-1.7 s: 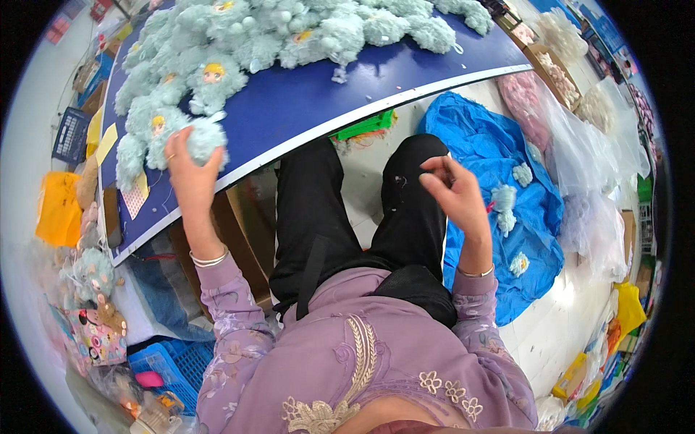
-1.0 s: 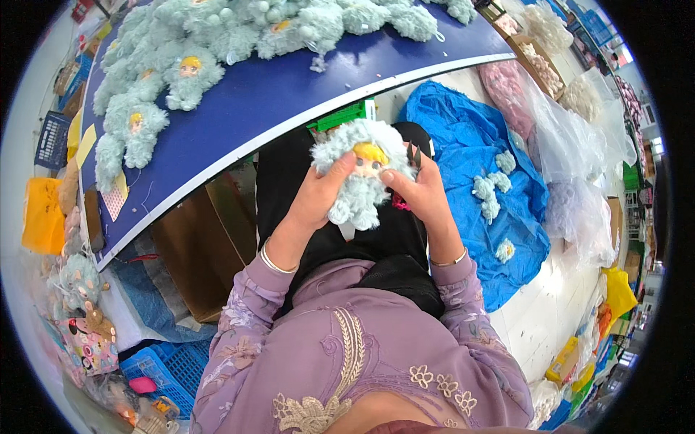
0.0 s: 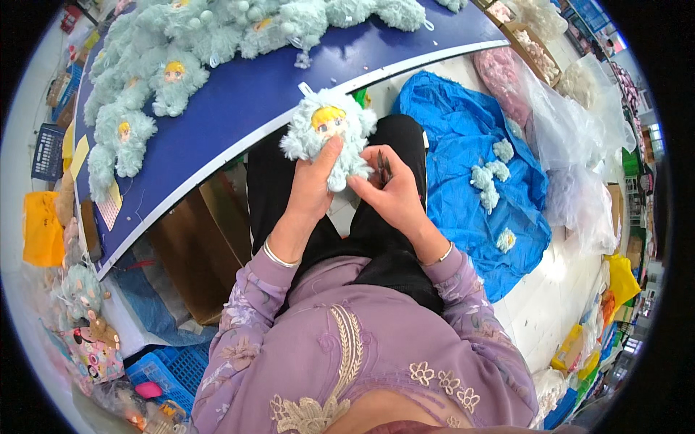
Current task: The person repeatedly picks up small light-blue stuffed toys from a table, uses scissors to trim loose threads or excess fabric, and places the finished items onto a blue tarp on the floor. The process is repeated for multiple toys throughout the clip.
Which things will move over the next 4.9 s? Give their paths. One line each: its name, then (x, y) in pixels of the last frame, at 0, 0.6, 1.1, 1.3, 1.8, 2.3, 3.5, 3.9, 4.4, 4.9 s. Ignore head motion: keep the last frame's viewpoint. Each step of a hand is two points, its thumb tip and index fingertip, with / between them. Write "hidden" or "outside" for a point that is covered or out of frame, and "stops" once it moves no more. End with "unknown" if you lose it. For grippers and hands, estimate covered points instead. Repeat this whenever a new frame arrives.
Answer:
small thread snips with pink cord: (383, 168) (538, 160) (457, 141) (429, 142) (413, 139) (436, 137) (478, 136) (441, 138) (408, 156) (389, 158)
light-blue plush doll: (330, 135) (503, 144) hidden hidden hidden hidden hidden hidden hidden hidden
light-blue plush doll: (127, 137) (127, 137) (182, 110) (246, 100) (328, 104) (386, 138) hidden hidden hidden hidden
light-blue plush doll: (102, 171) (102, 171) (134, 153) (175, 123) (189, 96) (189, 96) (189, 96) (189, 96) (194, 81) (186, 121)
light-blue plush doll: (177, 81) (177, 81) (177, 81) (224, 65) (250, 69) stops
sheet of small red stickers: (110, 206) (110, 206) (110, 206) (132, 156) (151, 117) (151, 117) (123, 171) (101, 196) (105, 188) (105, 188)
left hand: (339, 140)/(339, 124) (190, 136)/(180, 124) (189, 130)/(163, 107) (235, 119)/(219, 91) (308, 133)/(292, 83) (363, 147)/(367, 140) (160, 172)/(134, 173) (136, 170)/(110, 167) (206, 97)/(188, 70) (209, 140)/(176, 116)
right hand: (351, 180)/(364, 164) (517, 144)/(520, 140) (431, 137)/(430, 135) (402, 141)/(403, 138) (389, 146)/(383, 133) (412, 134)/(404, 136) (456, 128)/(453, 128) (418, 134)/(417, 134) (386, 159)/(386, 158) (365, 167)/(363, 159)

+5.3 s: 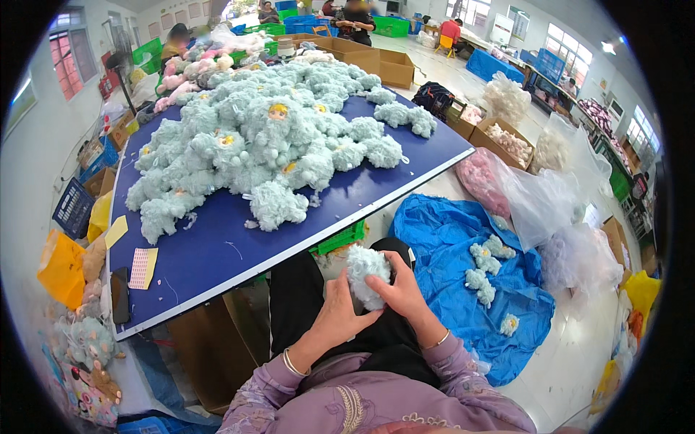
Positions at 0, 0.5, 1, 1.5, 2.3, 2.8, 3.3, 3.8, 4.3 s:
small thread snips with pink cord: (391, 269) (392, 266) (405, 261) (407, 263) (413, 264) (457, 255) (421, 268) (393, 275) (399, 267)
light-blue plush doll: (367, 276) (361, 283) (362, 281) (365, 274) (369, 263) (416, 257) hidden hidden hidden
light-blue plush doll: (277, 204) (277, 204) (277, 204) (277, 204) (277, 204) (277, 204) (265, 203) (287, 237) (373, 251)
left hand: (376, 311)/(347, 267) (357, 284)/(346, 265) (344, 276)/(337, 265) (341, 270)/(342, 265) (350, 267)/(363, 271) (365, 270)/(363, 261) (276, 219)/(274, 202) (268, 236)/(261, 234) (378, 290)/(366, 283)
right hand: (368, 278)/(376, 258) (379, 271)/(374, 264) (383, 269)/(383, 269) (386, 269)/(385, 260) (391, 265)/(394, 260) (438, 256)/(443, 247) (403, 270)/(401, 267) (374, 279)/(372, 274) (375, 274)/(383, 259)

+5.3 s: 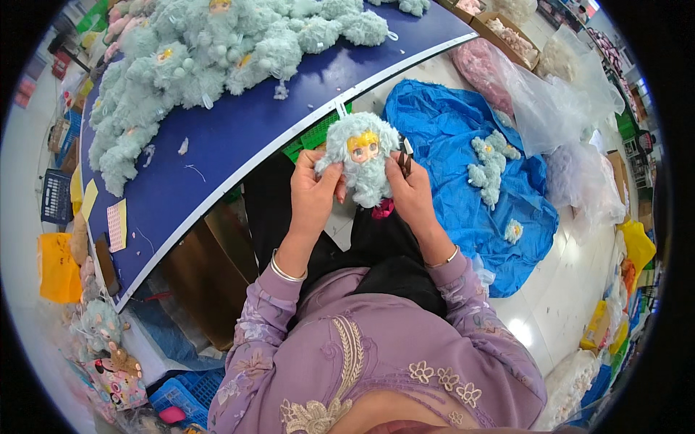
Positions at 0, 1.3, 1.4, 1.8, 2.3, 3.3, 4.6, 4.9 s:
small thread snips with pink cord: (405, 159) (428, 156) (421, 154) (420, 152) (430, 155) (429, 152) (409, 129) (417, 132)
light-blue plush doll: (278, 56) (271, 53) (281, 59) (370, 151) (384, 157) (378, 161) hidden hidden
light-blue plush doll: (243, 68) (243, 68) (243, 68) (243, 68) (243, 68) (243, 68) (332, 114) (354, 129)
left hand: (336, 162)/(331, 158) (273, 72)/(253, 52) (283, 83)/(258, 62) (379, 179)/(357, 163) (362, 195)/(354, 160) (351, 159)/(345, 151) (300, 118)/(313, 93) (325, 140)/(333, 106)
right hand: (385, 164)/(380, 166) (402, 156)/(401, 154) (397, 155)/(396, 152) (392, 150)/(399, 142) (402, 154)/(413, 152) (401, 149)/(402, 144) (388, 131)/(384, 120) (392, 130)/(391, 129)

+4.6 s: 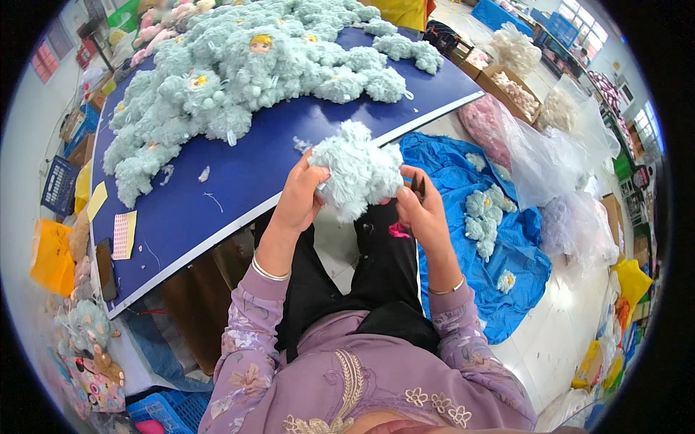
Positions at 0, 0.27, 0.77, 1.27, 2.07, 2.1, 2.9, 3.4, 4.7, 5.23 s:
small thread snips with pink cord: (418, 188) (425, 191) (420, 202) (421, 215) hidden hidden (427, 207) (434, 209) (460, 206) (404, 215)
light-blue plush doll: (354, 170) (370, 185) (384, 195) (392, 180) (525, 275) (525, 275) (525, 275) (525, 275) hidden hidden
light-blue plush doll: (340, 86) (340, 86) (340, 86) (340, 86) (344, 85) (344, 87) (401, 200) (405, 203) hidden hidden
light-blue plush doll: (260, 53) (260, 53) (260, 53) (260, 53) (260, 53) (260, 53) (260, 53) (260, 53) (260, 53) (304, 86)
left hand: (323, 169)/(337, 146) (342, 191)/(352, 160) (390, 212)/(388, 189) (378, 206)/(373, 198) (336, 98)/(339, 71) (334, 98)/(335, 71) (376, 198)/(377, 183) (380, 215)/(383, 188) (277, 79)/(256, 56) (308, 94)/(285, 64)
right hand: (400, 188)/(396, 177) (403, 188)/(402, 186) (397, 201)/(404, 200) (394, 213)/(404, 205) (387, 227)/(388, 217) (390, 225)/(390, 216) (404, 211)/(409, 187) (416, 207)/(419, 199) (441, 207)/(443, 195) (386, 220)/(387, 215)

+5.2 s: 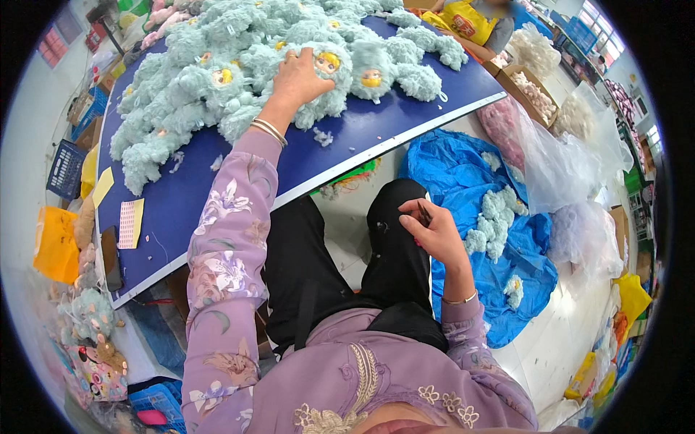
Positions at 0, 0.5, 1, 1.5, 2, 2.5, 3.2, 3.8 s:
small thread snips with pink cord: (424, 215) (441, 207) (470, 207) (473, 204) (476, 161) (440, 137) (445, 155) (442, 187)
light-blue plush doll: (325, 74) (407, 186) (416, 204) (423, 203) hidden hidden hidden hidden
light-blue plush doll: (371, 72) (371, 72) (371, 72) (371, 72) (371, 72) (401, 123) (397, 172) (404, 175)
left hand: (329, 82)/(305, 49) (406, 205)/(390, 154) (396, 196)/(396, 188) (400, 189)/(402, 188) (401, 175)/(406, 175) (391, 170)/(383, 149) (376, 148)/(391, 157) (386, 159)/(396, 171)
right hand: (405, 219)/(406, 213) (419, 202)/(422, 187) (448, 199)/(447, 200) (453, 197)/(450, 196) (457, 155)/(464, 149) (419, 132)/(423, 132) (420, 151)/(416, 154) (415, 182)/(415, 176)

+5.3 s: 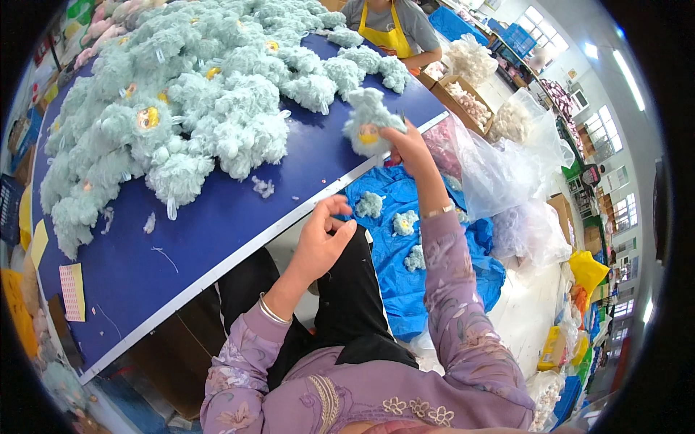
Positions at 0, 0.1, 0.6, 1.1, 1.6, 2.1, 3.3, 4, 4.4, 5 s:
small thread snips with pink cord: hidden hidden (397, 183) (390, 202) hidden hidden hidden (385, 200) (402, 145) (355, 140)
light-blue plush doll: (370, 122) (371, 149) (358, 214) (349, 227) hidden hidden hidden hidden hidden hidden
light-blue plush doll: (311, 92) (311, 92) (311, 92) (311, 92) (311, 92) (335, 153) (361, 234) (365, 245) hidden hidden
light-blue plush doll: (255, 143) (255, 143) (255, 143) (255, 143) (255, 143) (255, 143) (255, 143) (255, 143) (255, 143) (322, 153)
left hand: (351, 224)/(343, 201) (353, 219)/(335, 187) (352, 215)/(341, 195) (336, 209)/(338, 200) (334, 212)/(335, 208) (326, 197)/(313, 178) (374, 265)/(374, 239) (373, 281)/(374, 252) (363, 246)/(361, 234) (320, 218)/(309, 190)
right hand: (382, 130)/(385, 123) (389, 157)/(380, 151) (367, 195)/(370, 184) (370, 206)/(366, 199) (340, 114)/(348, 96) (358, 149)/(344, 152) (377, 206)/(359, 211) (375, 200)/(370, 204) (381, 153)/(383, 146) (336, 171)/(338, 133)

